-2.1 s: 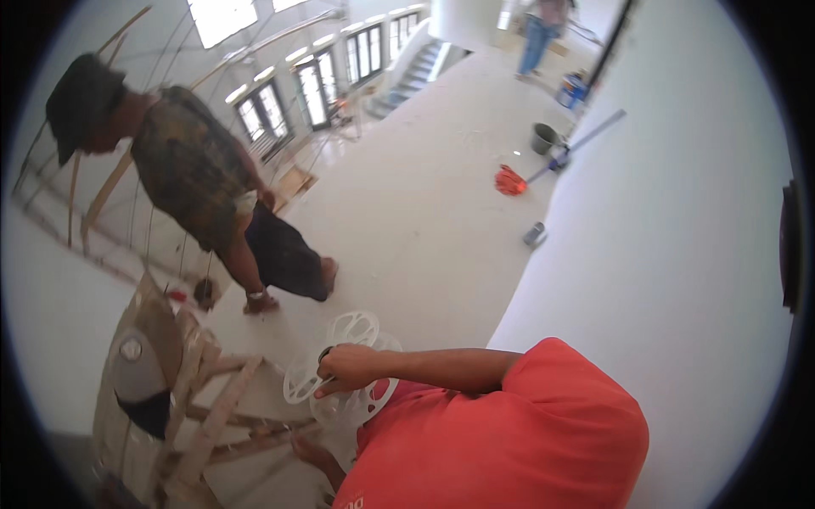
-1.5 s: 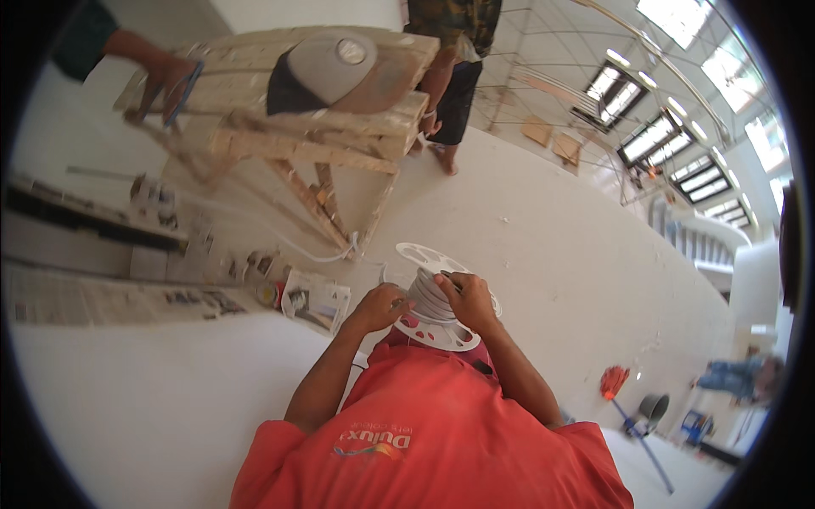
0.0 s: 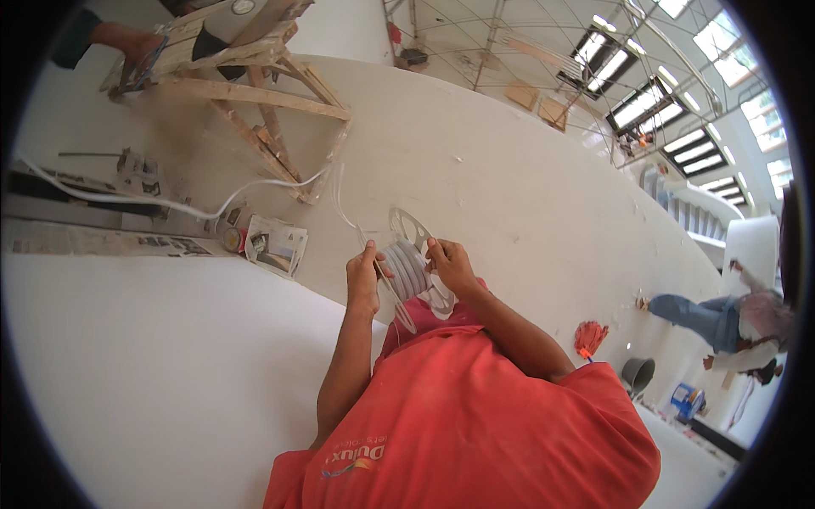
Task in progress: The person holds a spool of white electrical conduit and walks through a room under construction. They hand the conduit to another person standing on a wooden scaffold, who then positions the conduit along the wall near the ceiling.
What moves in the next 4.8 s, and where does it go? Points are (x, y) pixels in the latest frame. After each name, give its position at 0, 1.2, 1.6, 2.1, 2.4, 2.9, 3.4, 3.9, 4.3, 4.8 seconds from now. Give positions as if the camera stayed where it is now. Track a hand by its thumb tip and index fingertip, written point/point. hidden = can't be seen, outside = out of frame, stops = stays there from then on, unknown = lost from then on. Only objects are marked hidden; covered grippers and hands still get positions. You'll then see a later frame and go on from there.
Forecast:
white plastic spool: (407, 270) (458, 335) (451, 342) (470, 349) (482, 350) (506, 360) (541, 355) (556, 366) (589, 360) (607, 344)
white flexible conduit: (274, 183) (356, 279) (356, 319) (349, 318) (339, 318) (387, 336) (376, 318) (439, 318) (488, 311) (509, 339)
left hand: (371, 243)/(384, 258) (457, 351)/(456, 354) (437, 351)/(443, 356) (455, 378)/(460, 378) (484, 387)/(487, 378) (522, 358)/(513, 350) (539, 393)/(541, 374) (561, 371)/(556, 363) (596, 382)/(594, 365) (616, 369)/(610, 361)
right hand: (432, 238)/(430, 260) (434, 293)/(442, 288) (470, 356)/(467, 348) (456, 313)/(462, 321) (449, 311)/(455, 308) (486, 341)/(493, 343) (514, 356)/(521, 351) (551, 355)/(554, 350) (572, 354)/(578, 355) (583, 316)/(582, 319)

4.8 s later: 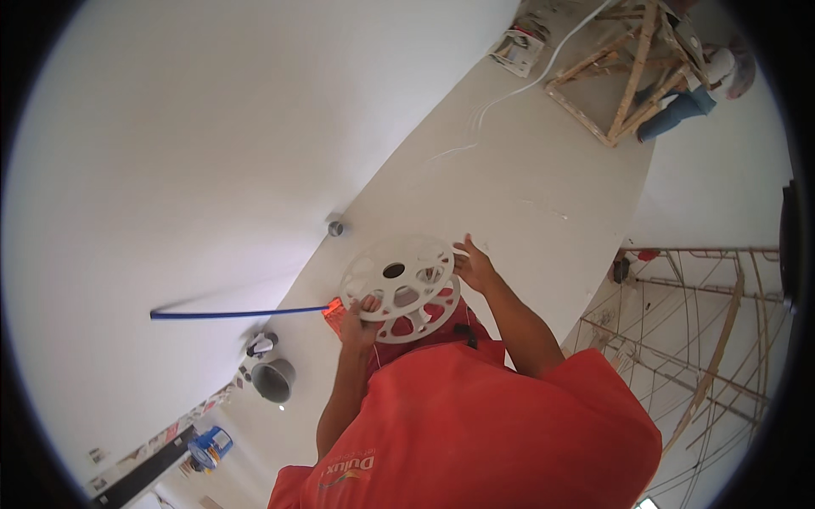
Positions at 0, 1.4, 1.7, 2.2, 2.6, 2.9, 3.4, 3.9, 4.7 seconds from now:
white plastic spool: (400, 284) (370, 374) (357, 385) (360, 420) (342, 418) (343, 430) (335, 471) (333, 482) (297, 479)
white flexible conduit: (481, 122) (412, 226) (412, 248) (399, 305) (395, 321) (409, 359) (356, 414) (352, 421) (334, 452)
left hand: (352, 300)/(365, 295) (344, 384)/(355, 378) (362, 405)/(370, 398) (317, 409)/(328, 409) (324, 423)/(333, 422) (329, 443)/(339, 443) (301, 448)/(303, 447) (307, 458)/(314, 464) (277, 480)/(284, 480)
right hand: (464, 236)/(447, 249) (425, 344)/(428, 352) (377, 375)/(377, 379) (369, 400)/(373, 405) (383, 436)/(378, 437) (349, 430)/(345, 428) (348, 470)/(348, 470) (361, 473)/(362, 468) (311, 488)/(305, 486)

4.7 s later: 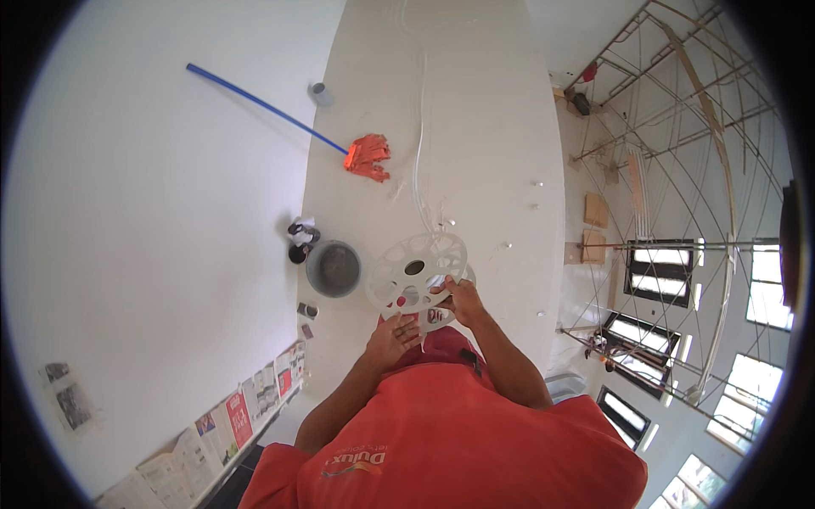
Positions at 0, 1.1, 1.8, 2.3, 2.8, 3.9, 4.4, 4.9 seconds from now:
white plastic spool: (420, 277) (402, 384) (411, 415) (408, 415) (394, 467) (365, 505) outside outside
white flexible conduit: (422, 121) (390, 267) (349, 328) (364, 329) (366, 387) (354, 464) (351, 476) (350, 500)
left hand: (396, 315)/(408, 317) (409, 400)/(420, 396) (378, 410)/(377, 409) (390, 432)/(392, 433) (358, 461)/(357, 463) outside outside/(365, 505) outside
right hand: (448, 275)/(438, 286) (426, 373)/(423, 378) (403, 385)/(410, 394) (440, 420)/(443, 415) (414, 451)/(415, 458) (379, 500)/(377, 499) (391, 501)/(390, 501) outside

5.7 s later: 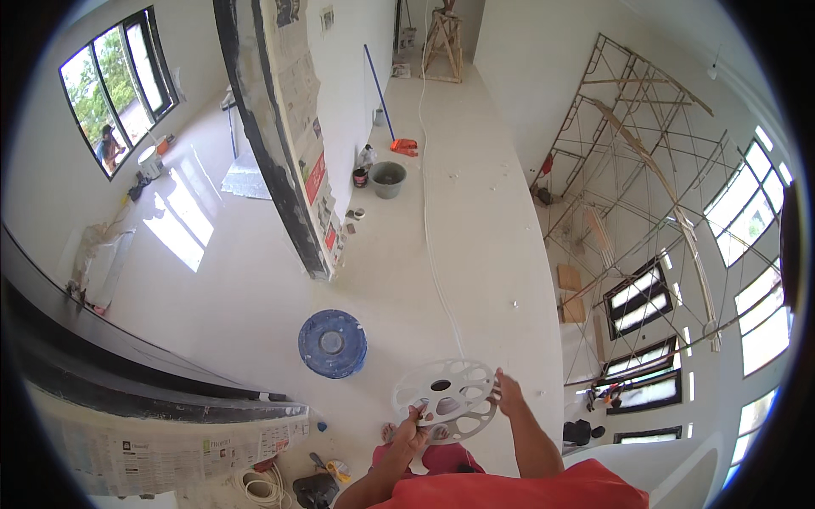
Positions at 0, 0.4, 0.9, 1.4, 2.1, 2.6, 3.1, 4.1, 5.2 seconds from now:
white plastic spool: (444, 398) (441, 417) (451, 424) (457, 423) (467, 402) (481, 347) (473, 306) (448, 310) (447, 330)
white flexible conduit: (424, 216) (447, 224) (462, 218) (459, 226) (501, 266) (520, 232) (525, 161) (496, 142) (492, 144)
left hand: (410, 407)/(424, 405) (405, 422)/(421, 421) (290, 505)/(300, 506) unknown
right hand: (500, 369)/(494, 377) (453, 405)/(449, 407) (460, 406)/(456, 406) (463, 401)/(458, 403) (466, 384)/(456, 385) (541, 317)/(526, 320) (502, 280)/(501, 268) (471, 292)/(466, 277) (456, 308)/(450, 295)

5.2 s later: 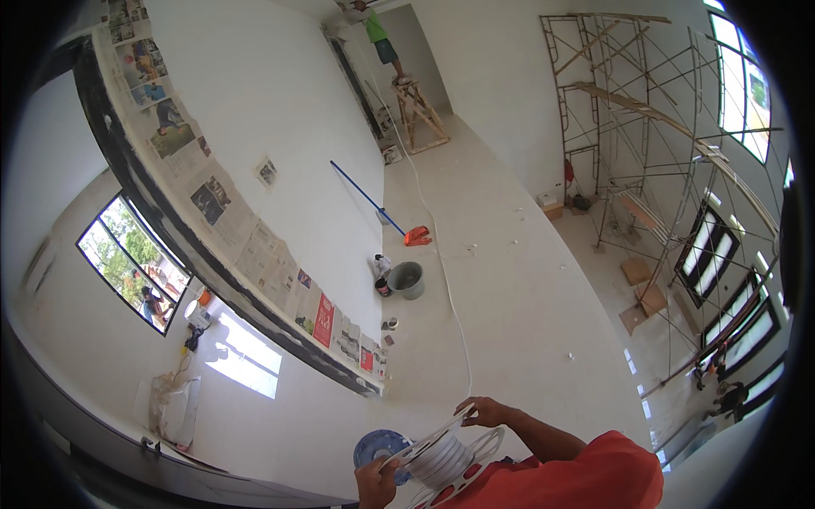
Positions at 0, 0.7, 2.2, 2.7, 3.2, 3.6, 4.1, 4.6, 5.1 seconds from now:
white plastic spool: (439, 459) (424, 450) (386, 202) (380, 190) (385, 185) (381, 167) (411, 172) (401, 138) (383, 100)
white flexible conduit: (441, 255) (431, 256) (421, 210) (410, 193) (405, 176) (413, 153) (411, 131) (400, 123) (413, 134)
left hand: (394, 460)/(395, 460) (377, 448)/(383, 451) (355, 209)/(366, 217) (361, 194)/(367, 199) (372, 189)/(376, 194) (372, 170)/(375, 177) (397, 170)/(398, 174) (384, 138)/(386, 143) (367, 100)/(370, 104)
right hand: (461, 426)/(457, 412) (449, 421)/(447, 413) (415, 266)/(417, 264) (407, 236)/(407, 239) (411, 234)/(415, 229) (421, 198)/(423, 198) (408, 161)/(415, 162) (407, 138)/(408, 139) (406, 148)/(407, 151)

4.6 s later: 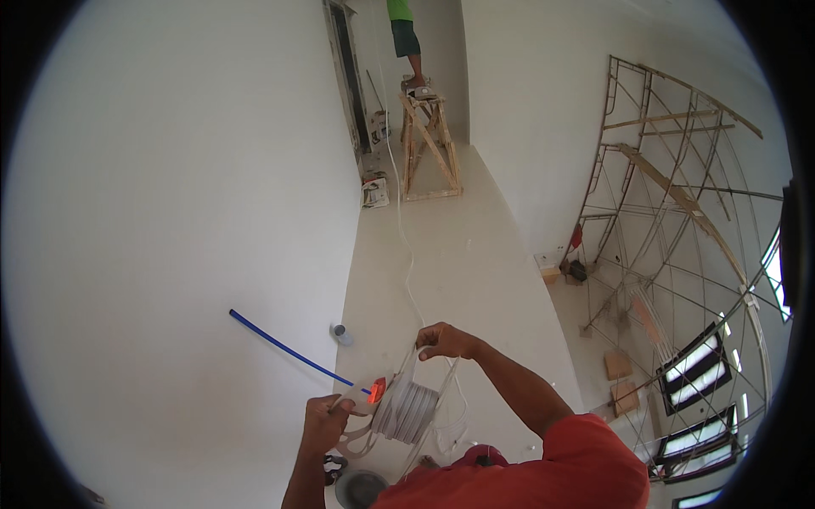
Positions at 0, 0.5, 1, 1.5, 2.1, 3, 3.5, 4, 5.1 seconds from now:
white plastic spool: (405, 408) (375, 199) (371, 193) (405, 150) (359, 83) (349, 91) (354, 86) (361, 89) (370, 81)
white flexible conduit: (410, 286) (428, 262) (438, 187) (409, 148) (404, 190) (378, 114) (382, 105) (375, 90) (390, 103)
left hand: (352, 402)/(354, 415) (316, 201)/(327, 219) (352, 184)/(351, 195) (377, 142)/(381, 153) (345, 72)/(339, 78) (338, 86)/(335, 93) (343, 84)/(343, 88) (352, 89)/(354, 92) (362, 78)/(364, 80)
right hand: (419, 359)/(421, 354) (406, 316)/(406, 316) (415, 202)/(417, 204) (419, 168)/(411, 170) (414, 207)/(421, 212) (380, 93)/(383, 97) (372, 48)/(374, 49) (372, 48)/(372, 49) (393, 91)/(394, 94)

